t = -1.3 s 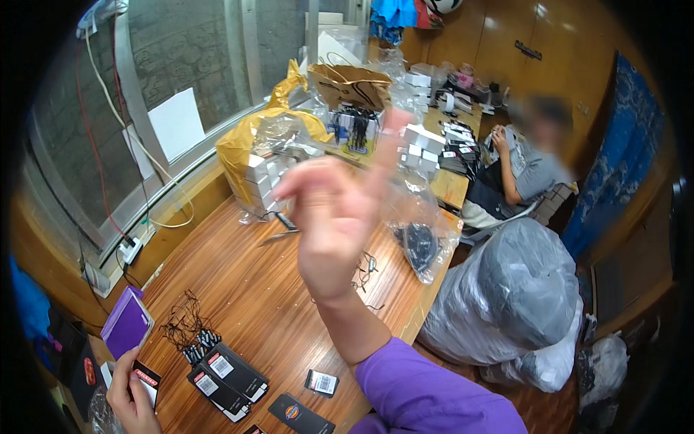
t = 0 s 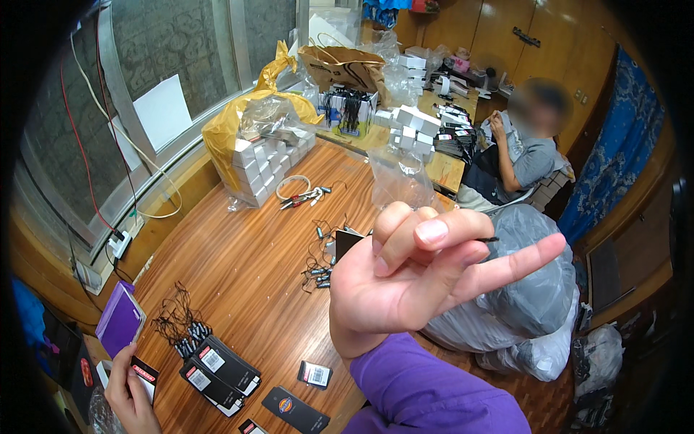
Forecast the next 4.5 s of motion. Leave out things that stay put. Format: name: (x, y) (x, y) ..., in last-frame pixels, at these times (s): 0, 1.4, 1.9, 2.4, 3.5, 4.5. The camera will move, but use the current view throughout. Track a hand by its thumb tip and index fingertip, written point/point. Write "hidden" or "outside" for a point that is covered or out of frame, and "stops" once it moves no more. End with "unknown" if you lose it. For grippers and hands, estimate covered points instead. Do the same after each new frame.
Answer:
long white label tag with red and black header: (143, 380) hidden hidden hidden (225, 425) (177, 404)
right hand: (496, 261)/(556, 231) (391, 328)/(379, 280) (466, 307)/(462, 267) (469, 315)/(468, 277) outside outside

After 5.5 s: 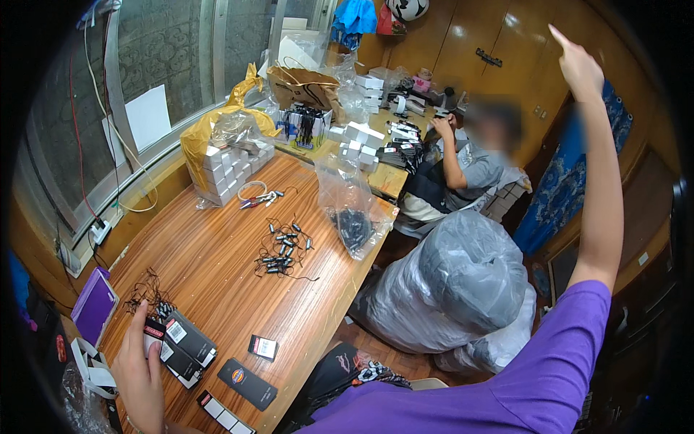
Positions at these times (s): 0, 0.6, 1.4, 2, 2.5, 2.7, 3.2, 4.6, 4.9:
black hang tag with barcode tag on a string seal: hidden hidden hidden hidden (416, 313) (475, 299) hidden (453, 337) (478, 293)
right hand: (575, 59)/(556, 30) (543, 230)/(512, 216) (550, 170)/(527, 160) (559, 91)/(545, 69) (452, 290)/(404, 258) (497, 213)/(467, 183) (538, 106)/(535, 84) (463, 300)/(409, 249) (464, 343)/(389, 311)

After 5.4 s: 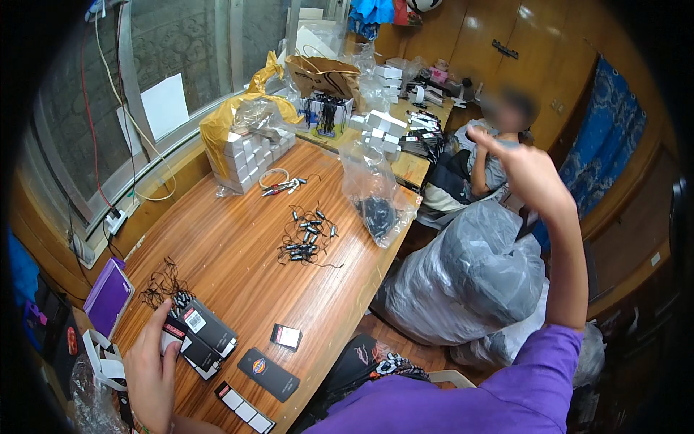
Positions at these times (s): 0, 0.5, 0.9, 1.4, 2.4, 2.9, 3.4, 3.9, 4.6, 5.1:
black hang tag with barcode tag on a string seal: (527, 226) (572, 203) (592, 192) (601, 233) (588, 212) (581, 201) (583, 215) (586, 230) (536, 241) (485, 251)
right hand: (518, 171)/(482, 132) (599, 127)/(595, 123) (610, 156)/(608, 152) (609, 157)/(606, 156) (600, 157)/(595, 154) (588, 148)/(578, 136) (563, 155)/(542, 127) (595, 154)/(596, 131) (581, 169)/(576, 152) (483, 206)/(464, 181)

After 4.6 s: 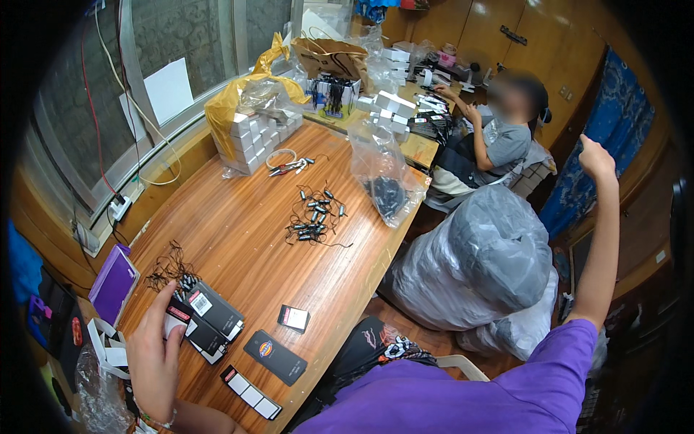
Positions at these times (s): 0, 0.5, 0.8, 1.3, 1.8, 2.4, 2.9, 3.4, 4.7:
long white label tag with red and black header: (176, 322) (176, 326) (176, 328) (179, 333) (182, 335) (187, 331) (182, 338) (181, 332) (161, 304)
black hang tag with barcode tag on a string seal: (545, 222) (494, 230) (436, 241) (422, 260) (425, 258) (432, 256) (439, 257) (445, 241) (228, 268)
left hand: (176, 332)/(167, 289) (179, 332)/(170, 303) (179, 329)/(170, 303) (182, 328)/(173, 306) (182, 332)/(174, 309) (189, 330)/(181, 308) (184, 333)/(176, 311) (185, 325)/(176, 304) (158, 303)/(133, 288)
right hand: (589, 152)/(584, 135) (492, 184)/(472, 158) (442, 227)/(417, 215) (425, 244)/(397, 234) (429, 238)/(401, 231) (442, 239)/(419, 230) (440, 238)/(416, 229) (446, 224)/(424, 215) (204, 218)/(169, 183)

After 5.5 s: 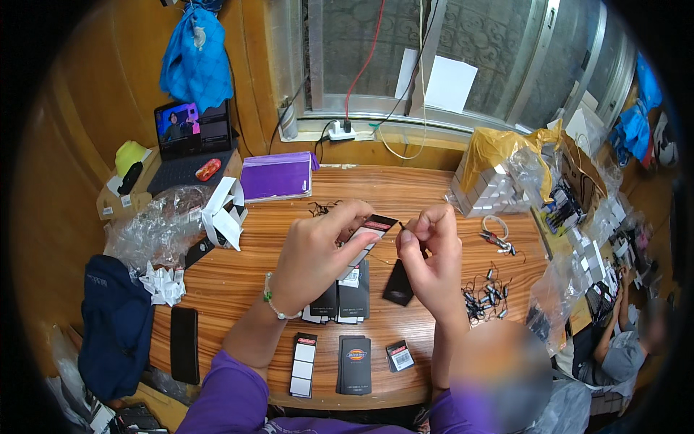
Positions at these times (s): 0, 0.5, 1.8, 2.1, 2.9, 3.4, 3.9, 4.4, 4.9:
long white label tag with red and black header: (367, 237) (374, 236) (356, 216) (342, 213) (344, 221) (359, 217) (375, 212) (349, 191) (388, 268)
black hang tag with barcode tag on a string seal: (399, 284) (384, 266) (385, 315) hidden hidden hidden (379, 274) (376, 272) (398, 238)
left hand: (378, 237)/(367, 217) (378, 244)/(370, 226) (344, 222)/(350, 208) (337, 222)/(342, 206) (332, 226)/(340, 209) (349, 234)/(359, 214) (365, 234)/(382, 222) (368, 232)/(384, 221) (391, 239)/(390, 231)
right hand: (404, 234)/(416, 229) (392, 237)/(404, 229) (386, 226)/(392, 217) (383, 230)/(390, 219) (379, 234)/(389, 214) (384, 230)/(393, 211) (395, 225)/(392, 198) (396, 219)/(390, 213) (492, 198)/(484, 191)

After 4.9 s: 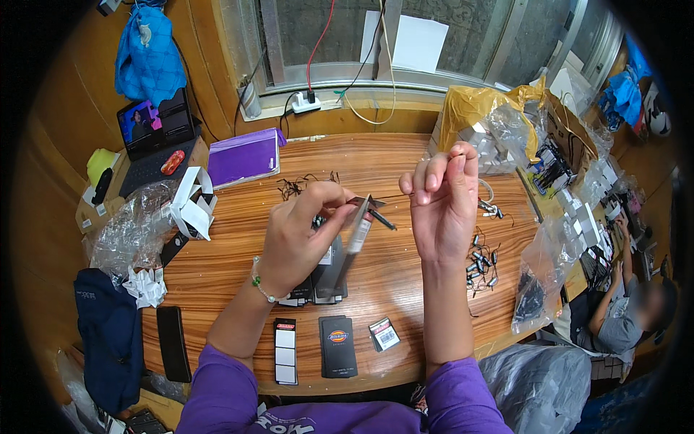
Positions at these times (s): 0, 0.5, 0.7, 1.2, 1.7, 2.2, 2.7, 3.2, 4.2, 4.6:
black hang tag with barcode tag on a string seal: (358, 212) (364, 233) (360, 227) (379, 222) (355, 218) (351, 229) (373, 254) (367, 279) (354, 260) (350, 222)
left hand: (352, 212)/(349, 204) (358, 219)/(361, 204) (353, 223)/(359, 215) (358, 218)/(353, 201) (336, 207)/(333, 186) (337, 208)/(335, 187) (328, 227)/(332, 214) (295, 213)/(291, 196) (329, 212)/(335, 194) (345, 193)/(330, 156)
right hand: (465, 157)/(455, 150) (478, 167)/(470, 155) (487, 168)/(480, 158) (434, 172)/(427, 165) (369, 199)/(371, 186) (366, 205)/(371, 192) (360, 235)/(363, 216) (342, 227)/(349, 201) (362, 193)/(338, 185) (390, 157)/(365, 187)

